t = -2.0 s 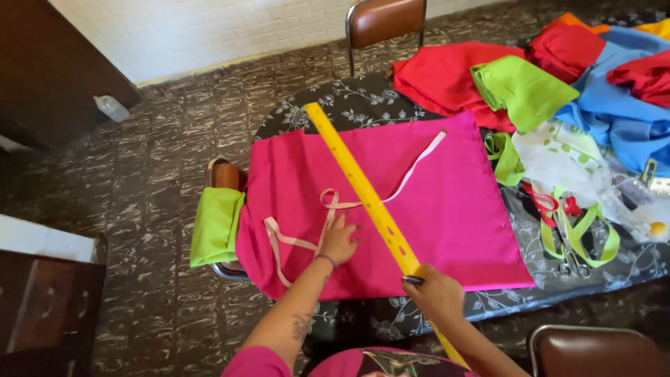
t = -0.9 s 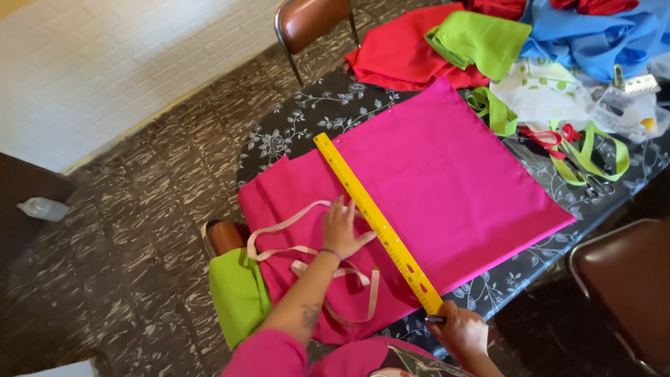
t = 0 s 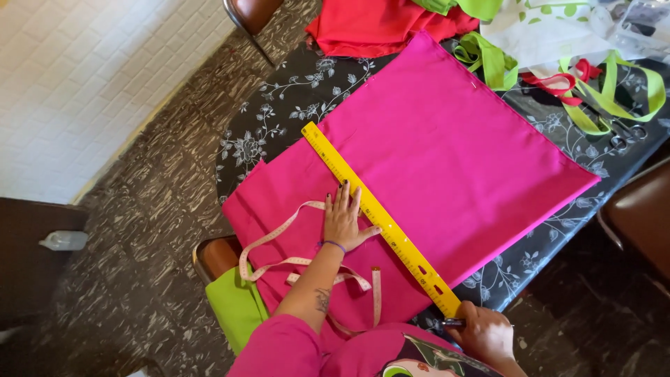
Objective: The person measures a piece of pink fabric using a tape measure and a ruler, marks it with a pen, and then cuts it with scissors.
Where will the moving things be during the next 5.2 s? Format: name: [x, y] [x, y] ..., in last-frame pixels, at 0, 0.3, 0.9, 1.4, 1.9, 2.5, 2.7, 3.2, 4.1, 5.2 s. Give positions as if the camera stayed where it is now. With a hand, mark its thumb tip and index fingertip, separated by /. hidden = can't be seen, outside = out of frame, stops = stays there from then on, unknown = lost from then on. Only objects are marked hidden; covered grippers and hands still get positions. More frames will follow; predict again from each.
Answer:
long yellow ruler: [385, 224] [387, 223] [389, 231] [403, 259] [404, 255] [398, 229] [398, 229] [398, 229] [422, 260] [472, 101]
purple and black pen: [453, 323] [455, 323] [452, 322] [469, 334] [479, 324] [383, 184] [351, 159] [339, 139] [516, 359] outside
left hand: [382, 228]/[358, 186] [384, 227]/[361, 184] [385, 225]/[362, 184] [386, 225]/[364, 184] [387, 225]/[363, 184] [380, 227]/[359, 184] [379, 226]/[358, 182] [376, 222]/[356, 178] [384, 224]/[361, 183] [393, 291]/[369, 265]
right hand: [448, 323]/[466, 319] [450, 325]/[467, 319] [448, 323]/[466, 317] [457, 333]/[484, 329] [472, 326]/[489, 326] [381, 196]/[376, 182] [351, 170]/[343, 151] [340, 148]/[329, 132] outside/[508, 350] [611, 294]/[644, 284]

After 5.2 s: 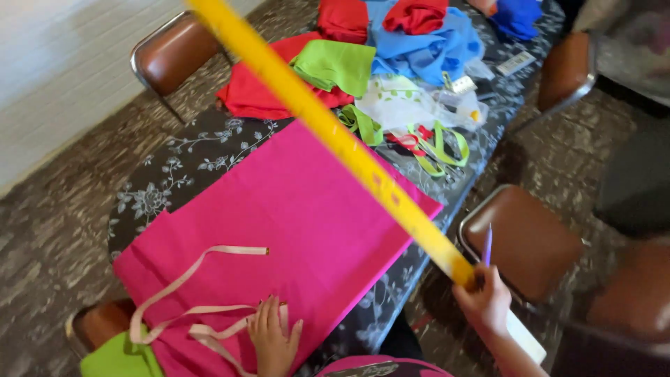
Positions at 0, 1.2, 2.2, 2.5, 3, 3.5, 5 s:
long yellow ruler: [354, 155] [388, 118] [382, 124] stops
purple and black pen: [487, 249] [437, 139] stops
metal scissors: hidden hidden [438, 160] [448, 160] [423, 251] hidden [366, 326]
left hand: [300, 321]/[276, 299] [336, 321]/[328, 321] [352, 325]/[352, 325] [354, 326]/[353, 326] [349, 333]/[350, 333] [355, 334]/[353, 333] [363, 344]/[344, 324]
right hand: [457, 288]/[473, 276] [462, 162]/[451, 160] [452, 182]/[453, 165] [452, 168]/[464, 176] [450, 259]/[453, 264] unknown

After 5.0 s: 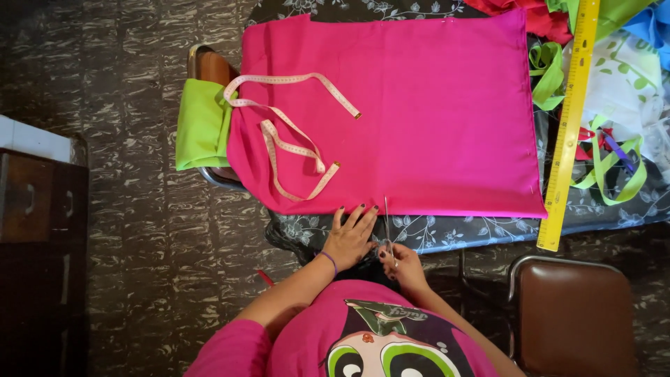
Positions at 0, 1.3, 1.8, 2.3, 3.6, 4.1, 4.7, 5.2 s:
metal scissors: [388, 235] [385, 232] [386, 215] [385, 217] [385, 199] [384, 182] [384, 183] [383, 165]
right hand: [379, 252]/[379, 255] [374, 248]/[377, 251] [376, 226]/[379, 240] [373, 231]/[377, 238] [372, 215]/[377, 224] [375, 196]/[377, 206] [369, 198]/[375, 205] [373, 178]/[378, 189]

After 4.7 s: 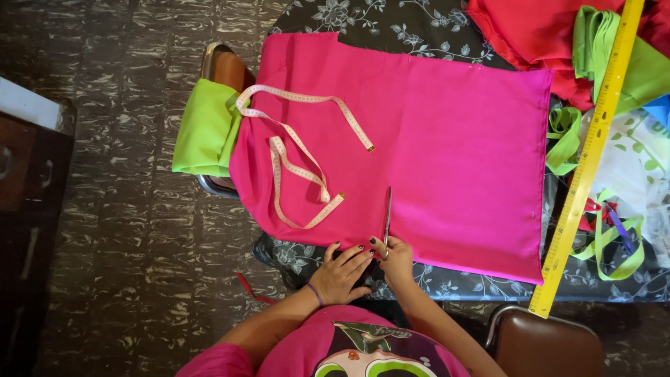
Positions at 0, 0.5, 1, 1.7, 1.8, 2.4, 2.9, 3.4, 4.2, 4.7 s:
metal scissors: [387, 222] [390, 205] [389, 205] [392, 188] [392, 188] [395, 177] [396, 172] [398, 160] [398, 150] [401, 140]
right hand: [370, 236]/[375, 243] [378, 217]/[381, 229] [375, 219]/[375, 226] [381, 198]/[386, 212] [380, 199]/[386, 213] [384, 188]/[387, 200] [383, 183]/[387, 194] [385, 171]/[390, 184] [386, 162]/[388, 171] [390, 152]/[391, 162]

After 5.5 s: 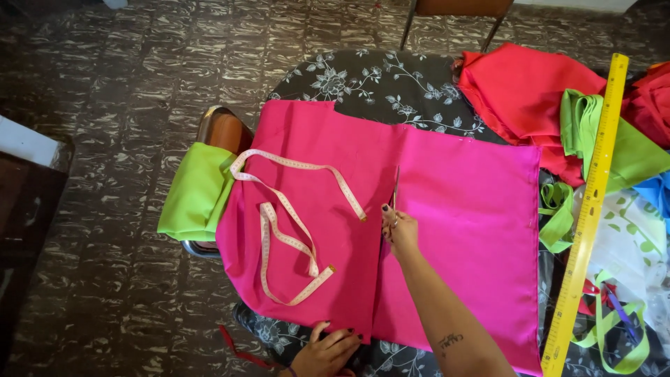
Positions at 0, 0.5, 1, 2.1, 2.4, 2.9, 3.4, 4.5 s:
metal scissors: [395, 197] [394, 199] [398, 186] [396, 185] [399, 177] [399, 170] [399, 173] [399, 160]
left hand: [358, 371]/[360, 343] [357, 371]/[361, 342] [352, 361]/[360, 345] [351, 346]/[360, 344] [356, 345]/[358, 341] stops
right hand: [384, 207]/[384, 219] [379, 210]/[381, 217] [387, 196]/[387, 205] [382, 196]/[385, 204] [387, 187]/[388, 197] [388, 180]/[390, 191] [385, 183]/[387, 188] [388, 169]/[393, 179]

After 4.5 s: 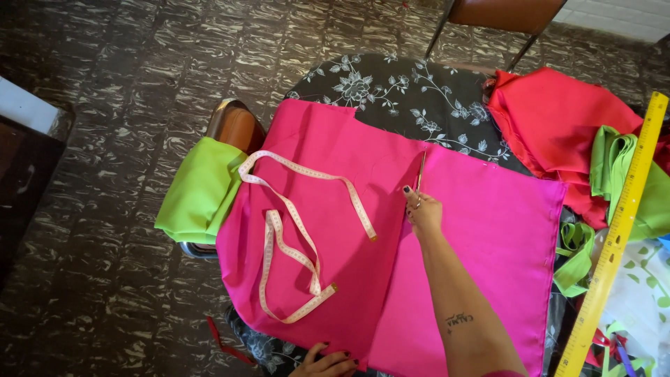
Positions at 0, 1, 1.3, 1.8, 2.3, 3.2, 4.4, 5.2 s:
metal scissors: [419, 179] [422, 170] [424, 169] [424, 165] [430, 208] outside [508, 365] outside
pink fabric: [396, 249] [396, 249] [396, 249] [396, 249] [396, 249] [396, 249] [419, 248] [432, 255]
left hand: [352, 367]/[355, 364] [343, 369]/[355, 366] [342, 368]/[355, 365] [342, 371]/[355, 366] [347, 366]/[356, 362] [378, 350]/[371, 325] outside outside/[363, 362]
right hand: [406, 187]/[410, 199] [410, 180]/[415, 193] [412, 178]/[417, 192] [410, 171]/[414, 185] [415, 216]/[422, 231] outside outside outside

